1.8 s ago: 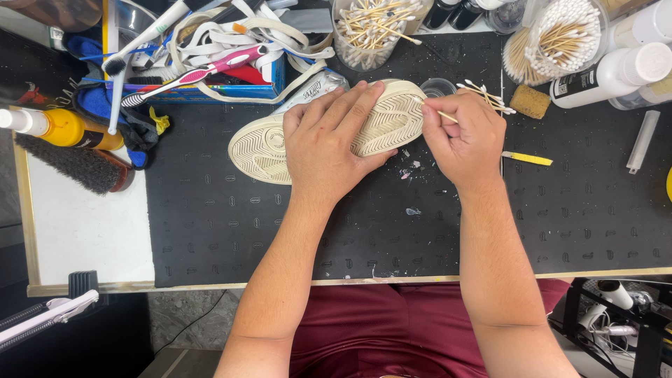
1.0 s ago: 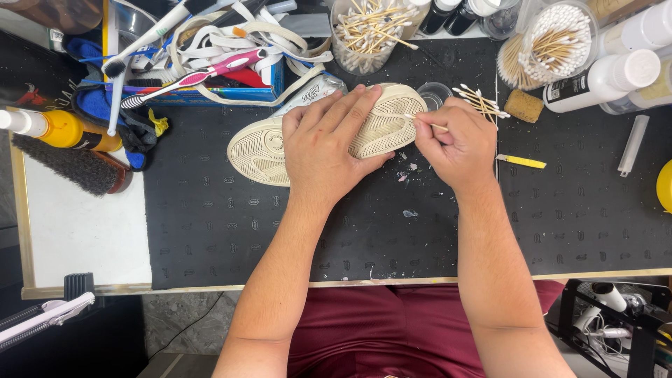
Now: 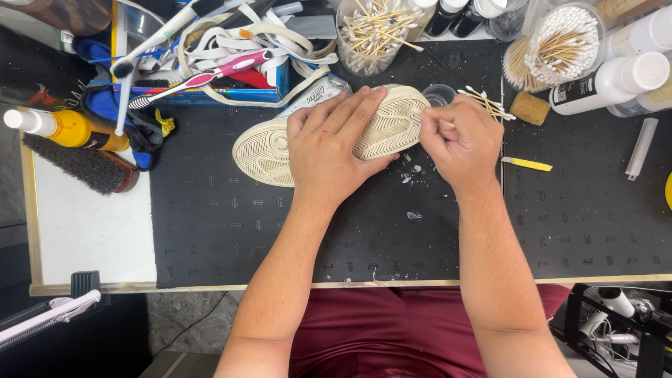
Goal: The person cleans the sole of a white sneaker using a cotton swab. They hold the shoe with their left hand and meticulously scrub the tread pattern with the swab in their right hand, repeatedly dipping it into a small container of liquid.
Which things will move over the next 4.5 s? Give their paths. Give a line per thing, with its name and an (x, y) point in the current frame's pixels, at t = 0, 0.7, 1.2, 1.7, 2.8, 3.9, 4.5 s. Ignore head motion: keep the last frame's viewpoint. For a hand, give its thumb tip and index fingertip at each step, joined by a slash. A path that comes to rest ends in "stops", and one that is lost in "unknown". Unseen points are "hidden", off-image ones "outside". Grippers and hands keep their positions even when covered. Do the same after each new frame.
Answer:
wooden cotton swab: (437, 120) (444, 113) (439, 114) (434, 123) (455, 102) (457, 108) (462, 101)
left hand: (393, 159)/(380, 88) (394, 158)/(381, 87) (394, 158)/(381, 88) (395, 158)/(382, 87) outside (412, 172)/(371, 84) (398, 158)/(392, 72)
right hand: (426, 112)/(432, 116) (432, 106)/(438, 108) (428, 108)/(435, 111) (426, 120)/(434, 121) (441, 97)/(446, 91) (439, 102)/(443, 99) (446, 100)/(451, 99)

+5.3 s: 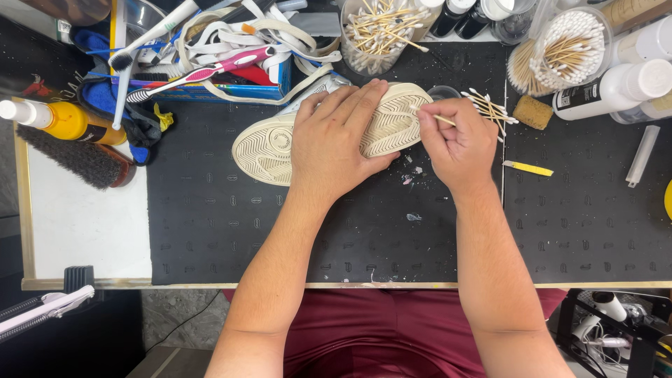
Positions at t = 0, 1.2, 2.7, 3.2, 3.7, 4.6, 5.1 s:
wooden cotton swab: (434, 116) (434, 128) (434, 113) (437, 117) (433, 113) (441, 118) (454, 106)
right hand: (423, 112)/(430, 113) (419, 121)/(430, 124) (421, 108)/(430, 110) (424, 110)/(432, 114) (421, 107)/(428, 109) (427, 112)/(435, 117) (447, 105)/(450, 106)

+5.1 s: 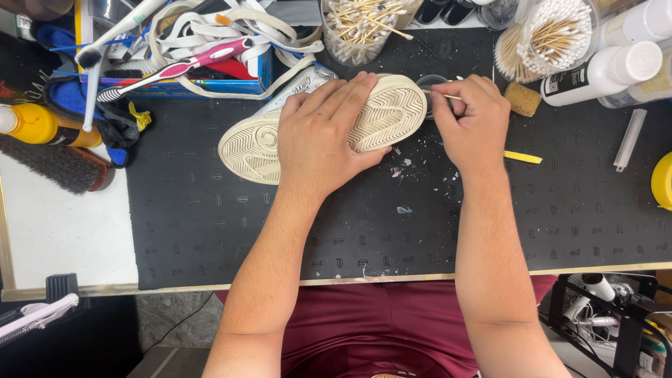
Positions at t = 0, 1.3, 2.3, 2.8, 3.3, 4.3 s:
wooden cotton swab: (442, 94) (434, 105) (428, 104) (431, 114) (439, 110) (445, 107)
right hand: (434, 94)/(438, 94) (420, 98)/(426, 99) (414, 100)/(423, 101) (416, 110)/(427, 112) (423, 104)/(430, 107) (428, 100)/(437, 106)

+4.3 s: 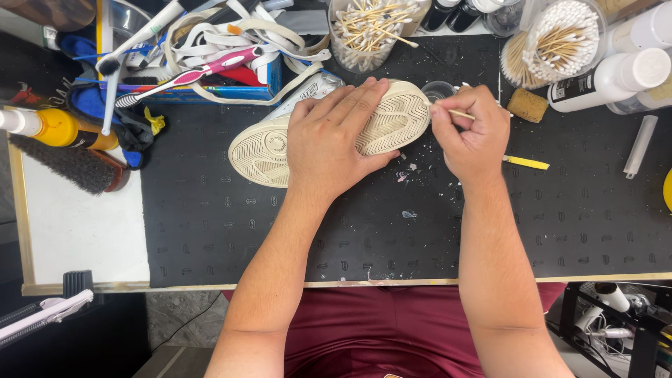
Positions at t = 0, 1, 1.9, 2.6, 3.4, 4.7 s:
wooden cotton swab: hidden hidden hidden hidden (476, 116) (418, 124)
left hand: (393, 155)/(385, 80) (392, 157)/(375, 77) (385, 155)/(368, 75) (388, 156)/(372, 76) stops
right hand: (435, 105)/(444, 111) (444, 103)/(454, 104) (410, 13)/outside (484, 127)/(488, 124) (470, 118)/(477, 117) (414, 121)/(415, 117)

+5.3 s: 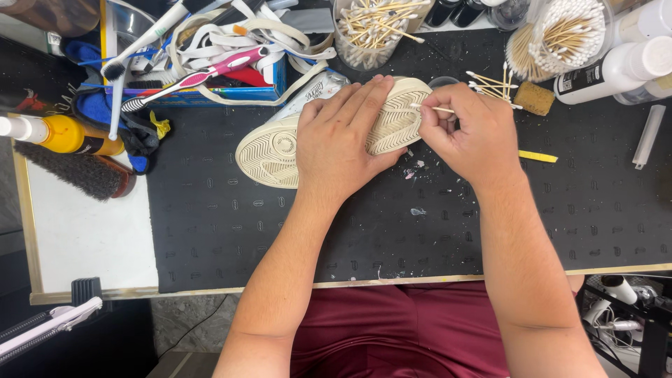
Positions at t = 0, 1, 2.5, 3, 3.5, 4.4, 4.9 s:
wooden cotton swab: (433, 107) (454, 96) (430, 123) (432, 113) (431, 119) (433, 114) (429, 111)
right hand: (424, 108)/(432, 106) (444, 98)/(449, 95) (420, 113)/(427, 114) (420, 112)/(429, 113) (419, 114)/(428, 113) (423, 110)/(431, 110) (421, 109)/(428, 108)

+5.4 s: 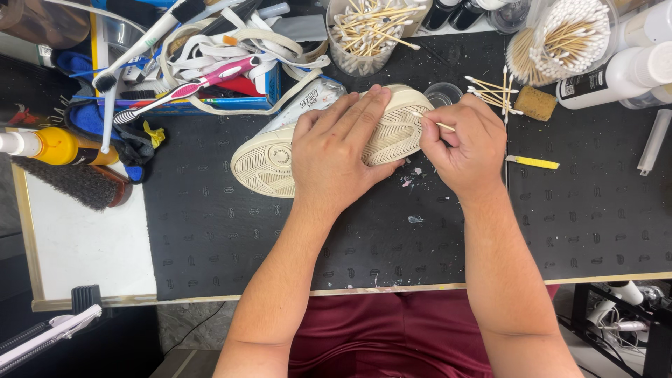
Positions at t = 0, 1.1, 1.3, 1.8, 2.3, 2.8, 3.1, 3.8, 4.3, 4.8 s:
wooden cotton swab: (434, 122) (431, 123) (448, 120) (457, 105) (446, 123) (435, 122) (434, 121) (433, 123) (433, 120) (427, 128)
right hand: (421, 115)/(430, 117) (420, 119)/(429, 119) (440, 110)/(447, 112) (448, 104)/(453, 107) (434, 118)/(441, 116) (420, 119)/(427, 114) (419, 118)/(426, 115) stops

